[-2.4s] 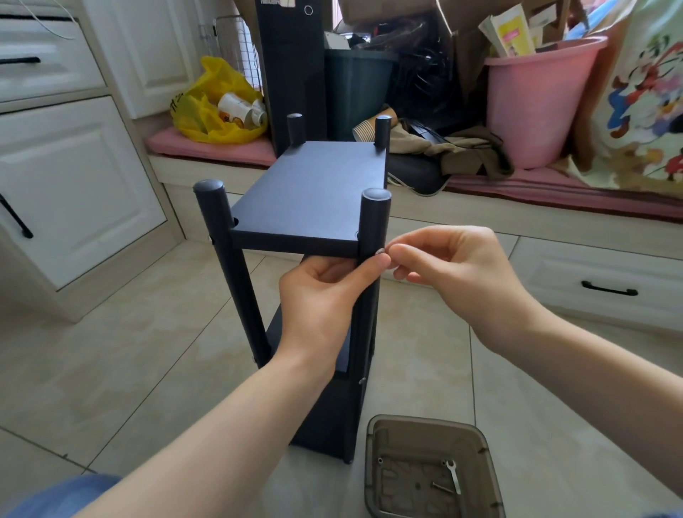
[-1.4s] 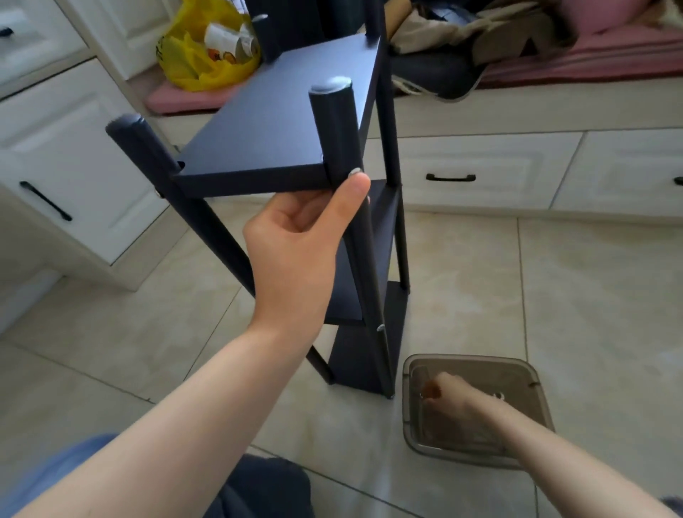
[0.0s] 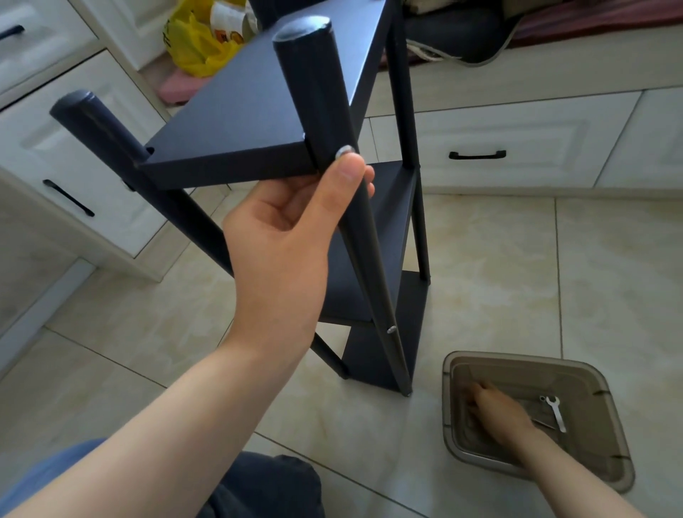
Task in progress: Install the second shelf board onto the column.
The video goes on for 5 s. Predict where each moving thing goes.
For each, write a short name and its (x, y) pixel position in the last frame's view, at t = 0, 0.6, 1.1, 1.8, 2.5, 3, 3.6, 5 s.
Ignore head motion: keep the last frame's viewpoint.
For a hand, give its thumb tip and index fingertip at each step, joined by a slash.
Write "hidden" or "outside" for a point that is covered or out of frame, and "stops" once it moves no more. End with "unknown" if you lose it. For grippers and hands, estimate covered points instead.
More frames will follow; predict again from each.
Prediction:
black three-tier shelf rack: (347, 251) (333, 280) (307, 302) (284, 287) (221, 266) (280, 272) (309, 299) (318, 313)
small metal nut: hidden hidden (388, 242) hidden hidden hidden hidden (283, 374)
left hand: (347, 164)/(353, 168) (355, 150)/(374, 183) (357, 133)/(318, 218) (316, 125)/(326, 91) (106, 249)/(124, 209) (203, 343)/(204, 316) (249, 384)/(248, 365) (255, 413)/(247, 401)
right hand: (473, 403)/(470, 395) (492, 344)/(493, 366) (415, 224)/(392, 253) (385, 207)/(370, 235) (233, 223)/(243, 237) (268, 289)/(274, 302) (291, 320)/(298, 328) (275, 365)/(274, 372)

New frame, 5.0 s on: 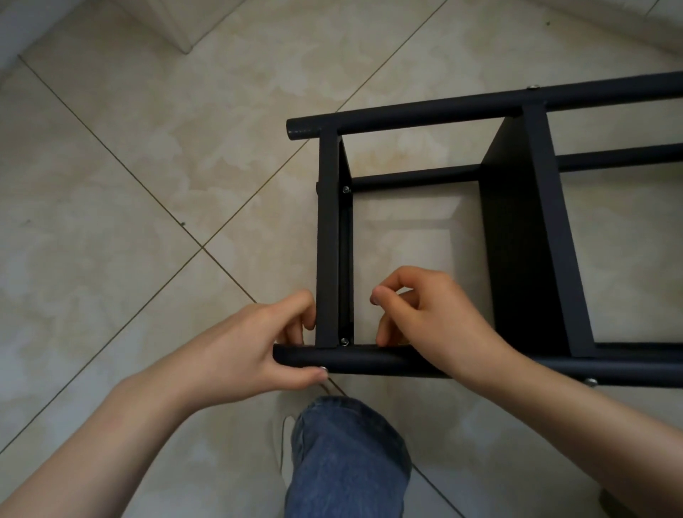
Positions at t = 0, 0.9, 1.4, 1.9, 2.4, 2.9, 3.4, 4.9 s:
black three-tier shelf rack: (528, 240) (531, 248) (533, 234) (534, 225) (533, 222) (532, 220) stops
small metal nut: (374, 300) (370, 324) hidden hidden hidden hidden hidden hidden
left hand: (329, 374)/(313, 334) (329, 384)/(344, 281) (336, 373)/(345, 286) (340, 370)/(346, 285) (341, 370)/(344, 284) (343, 369)/(347, 283) stops
right hand: (373, 288)/(369, 300) (361, 310)/(368, 328) (350, 334)/(344, 336) (336, 335)/(336, 336) (333, 340)/(333, 344) (334, 343)/(335, 349) (334, 344)/(335, 350) (340, 347)/(342, 353)

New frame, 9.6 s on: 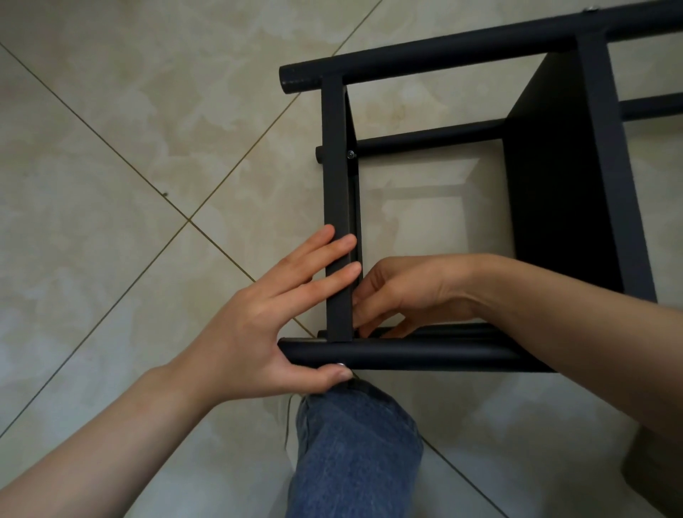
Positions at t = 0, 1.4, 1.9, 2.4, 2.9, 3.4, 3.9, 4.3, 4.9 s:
black three-tier shelf rack: (566, 171) (611, 193) (625, 187) outside hidden hidden hidden hidden hidden
left hand: (355, 357)/(355, 261) (344, 363)/(287, 265) (334, 330)/(342, 295) (327, 270)/(328, 196) unknown
right hand: (342, 330)/(341, 338) (444, 354)/(413, 320) (484, 335)/(454, 310) (549, 291)/(518, 254) unknown

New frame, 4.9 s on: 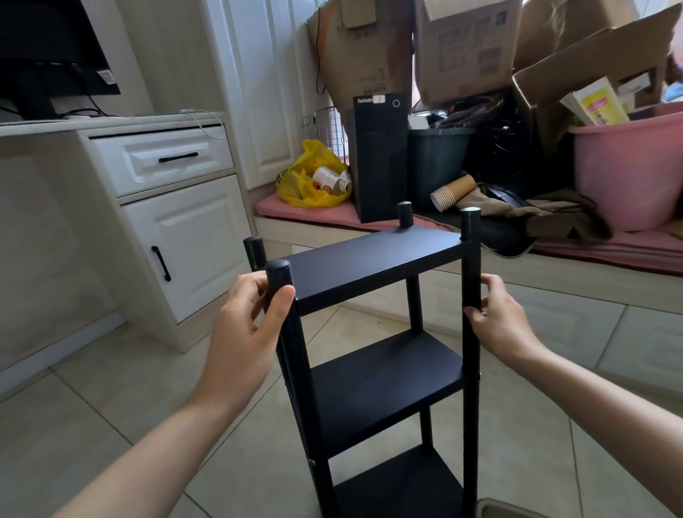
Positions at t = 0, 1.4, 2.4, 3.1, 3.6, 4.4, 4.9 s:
black three-tier shelf rack: (374, 387) (373, 370) (410, 394) (420, 393) (425, 395) (432, 397) (440, 401)
left hand: (288, 286)/(291, 281) (280, 298)/(271, 286) (433, 317)/(430, 317) (457, 298)/(477, 302) (453, 303)/(478, 310) (469, 330)/(477, 320) (465, 333)/(474, 321)
right hand: (471, 311)/(473, 281) (455, 355)/(462, 329) (493, 314)/(492, 299) (482, 288)/(464, 270) (484, 295)/(467, 271) (546, 364)/(532, 363) outside/(514, 511)

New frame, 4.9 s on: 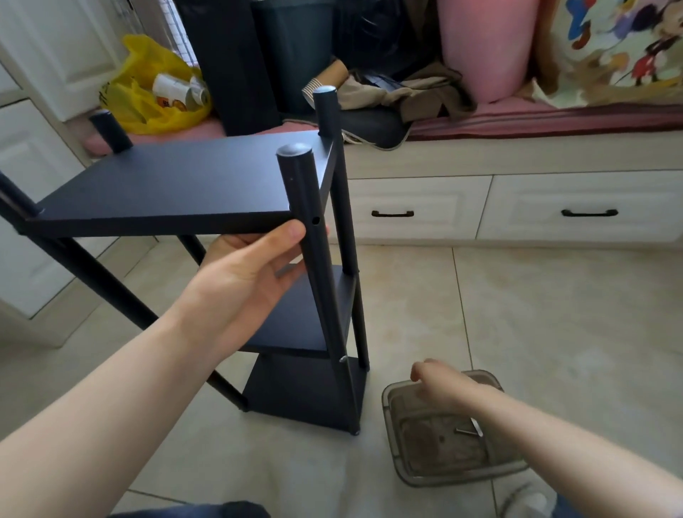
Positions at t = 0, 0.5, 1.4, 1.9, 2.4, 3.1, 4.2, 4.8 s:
black three-tier shelf rack: (293, 315) (297, 311) (294, 313) (296, 300) (294, 304) (263, 328) (275, 320) (273, 320)
translucent brown plastic container: (454, 433) (444, 428) (432, 411) stops
silver bolt: (466, 433) (466, 433) (466, 433) hidden hidden (360, 336) (315, 232) (311, 232)
left hand: (300, 229)/(312, 213) (299, 232)/(311, 216) (298, 229)/(311, 213) (300, 225)/(310, 210) (300, 229)/(309, 213) (300, 224)/(315, 208) (283, 211)/(315, 208) (290, 224)/(316, 212)
right hand: (424, 385)/(415, 376) (430, 376)/(427, 372) (434, 391)/(427, 390) (402, 442)/(397, 434) (408, 435)/(402, 426) (369, 334)/(375, 323) (337, 261)/(356, 245) (332, 257)/(351, 244)

